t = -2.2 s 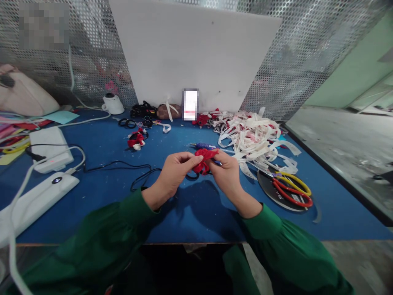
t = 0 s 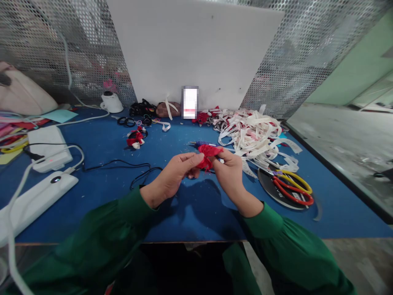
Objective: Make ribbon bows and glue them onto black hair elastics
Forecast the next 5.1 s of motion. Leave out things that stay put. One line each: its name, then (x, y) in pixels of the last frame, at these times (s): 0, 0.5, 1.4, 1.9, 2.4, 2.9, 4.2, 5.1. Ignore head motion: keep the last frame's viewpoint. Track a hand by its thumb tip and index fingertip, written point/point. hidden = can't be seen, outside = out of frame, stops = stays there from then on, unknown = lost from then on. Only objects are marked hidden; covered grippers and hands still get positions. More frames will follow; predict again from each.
red ribbon bow on black elastic: (207, 157) (206, 155) (202, 157) (204, 158) (203, 161) (205, 155) (203, 161) (143, 120)
left hand: (206, 155)/(202, 169) (202, 152)/(198, 161) (191, 142)/(183, 151) (202, 151)/(197, 158) (203, 154)/(198, 160) (200, 150)/(193, 157) (205, 156)/(200, 163) (146, 126)/(144, 126)
right hand: (209, 155)/(203, 158) (211, 149)/(205, 157) (202, 153)/(202, 155) (202, 153)/(202, 156) (202, 154)/(204, 160) (215, 143)/(206, 157) (203, 153)/(205, 161) (208, 147)/(203, 152)

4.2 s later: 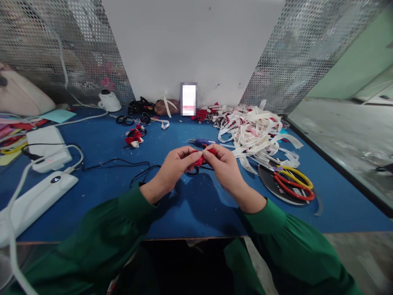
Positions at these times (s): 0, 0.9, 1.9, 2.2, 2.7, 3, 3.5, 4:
red ribbon bow on black elastic: (201, 158) (141, 118) (133, 131) (131, 134) stops
black hair elastic: hidden hidden hidden hidden hidden hidden (146, 113) (202, 146)
left hand: (204, 153)/(198, 161) (144, 124)/(142, 124) (149, 134)/(146, 136) (169, 142)/(166, 144) (166, 125)/(166, 142) (170, 129)/(164, 135) (164, 124)/(165, 135) (196, 146)/(194, 147)
right hand: (202, 151)/(204, 158) (207, 144)/(202, 149) (204, 148)/(199, 156) (204, 149)/(200, 157) (170, 120)/(167, 122) (151, 126)/(146, 129) (149, 117)/(146, 116) (201, 139)/(207, 137)

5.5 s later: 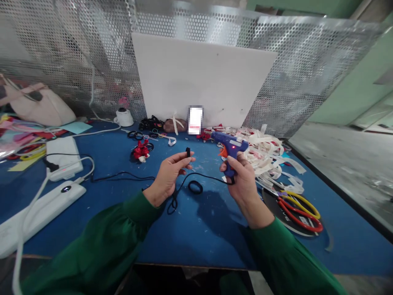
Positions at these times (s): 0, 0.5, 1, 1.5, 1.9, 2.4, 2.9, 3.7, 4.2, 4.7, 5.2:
blue hot glue gun: (231, 146) (221, 165) (215, 170) (214, 169) (214, 169) (214, 169) (214, 170) (213, 170) (217, 166) (220, 162) (220, 163)
right hand: (229, 156)/(232, 156) (210, 170)/(207, 174) (203, 176)/(204, 179) (202, 176)/(204, 179) (202, 177)/(204, 178) (201, 176)/(204, 177) (202, 176)/(205, 177) (201, 177)/(203, 178) (209, 167)/(206, 182) (215, 163)/(210, 176) (212, 165)/(208, 179)

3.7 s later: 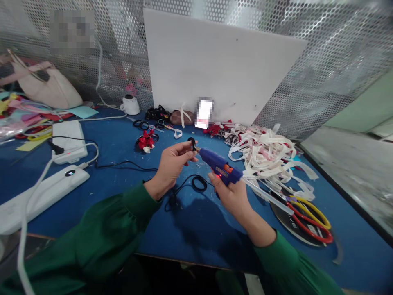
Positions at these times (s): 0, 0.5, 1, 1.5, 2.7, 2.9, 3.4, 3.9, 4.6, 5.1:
blue hot glue gun: (220, 167) (226, 163) (231, 160) (230, 161) (228, 167) (236, 165) (236, 167) (228, 166) (224, 166) (223, 166)
right hand: (208, 173)/(209, 175) (218, 164)/(213, 179) (225, 160)/(218, 173) (221, 162)/(215, 176) (216, 171)/(216, 177) (224, 170)/(220, 173) (224, 171)/(219, 175) (215, 171)/(214, 174) (213, 172)/(213, 175) (212, 171)/(212, 177)

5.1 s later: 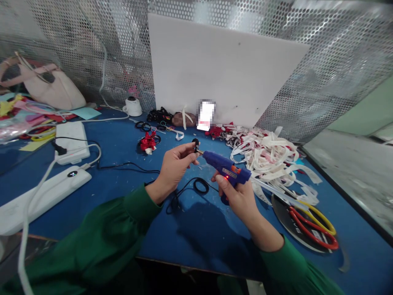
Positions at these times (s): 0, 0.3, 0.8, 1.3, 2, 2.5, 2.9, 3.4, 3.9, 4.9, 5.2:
black hair elastic: (196, 145) (196, 145) (197, 144) (198, 144) (196, 145) (197, 148) (194, 147) (195, 146) (197, 150) (198, 150) (202, 153)
blue hot glue gun: hidden hidden (232, 165) (239, 167) (243, 163) (255, 159) (239, 165) (224, 165) (222, 169) stops
red ribbon bow: hidden hidden hidden hidden hidden hidden hidden hidden hidden (222, 142) (219, 163)
left hand: (202, 154)/(200, 145) (201, 154)/(200, 144) (200, 153)/(201, 147) (197, 153)/(201, 145) (201, 152)/(199, 142) (203, 154)/(200, 146) (200, 152)/(197, 146) (200, 151)/(198, 144) (202, 155)/(200, 149) (203, 156)/(201, 150) (206, 159)/(204, 152)
right hand: (215, 174)/(214, 180) (225, 165)/(216, 176) (231, 161)/(219, 170) (228, 161)/(221, 170) (238, 158)/(226, 165) (254, 157)/(234, 164) (226, 159)/(223, 164) (215, 167)/(214, 173) (226, 138)/(224, 140) (222, 142)/(223, 137) (220, 164)/(228, 148)

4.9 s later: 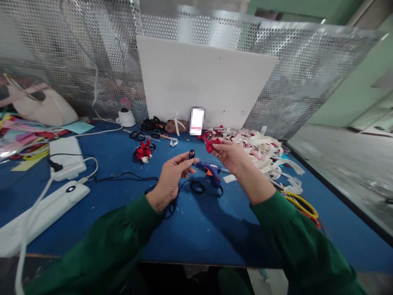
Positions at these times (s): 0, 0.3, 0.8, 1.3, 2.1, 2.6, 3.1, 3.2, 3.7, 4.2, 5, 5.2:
black hair elastic: (192, 155) (195, 157) (191, 155) (203, 164) (200, 163) (203, 166) (205, 168) (205, 168) (205, 167) (204, 164) (208, 165) (208, 166)
red ribbon bow: (212, 145) (211, 164) (213, 169) (212, 173) (206, 170) (208, 173) (210, 174) (210, 174) (210, 174) (213, 176) (209, 176) (209, 175)
left hand: (196, 160)/(194, 155) (199, 162)/(197, 156) (196, 159)/(194, 153) (210, 175)/(206, 161) (206, 172)/(202, 162) (209, 175)/(207, 164) (209, 178)/(208, 167) (209, 178)/(209, 168) (209, 178)/(208, 167) (207, 172)/(206, 164) (211, 175)/(211, 169) (205, 178)/(211, 171)
right hand: (212, 145)/(213, 140) (212, 165)/(218, 150) (214, 163)/(217, 156) (214, 166)/(217, 155) (212, 170)/(204, 161) (212, 170)/(206, 169) (210, 173)/(207, 172) (210, 173)/(206, 172) (211, 174)/(211, 174) (218, 173)/(214, 173) (214, 172)/(215, 172) (214, 172)/(215, 172)

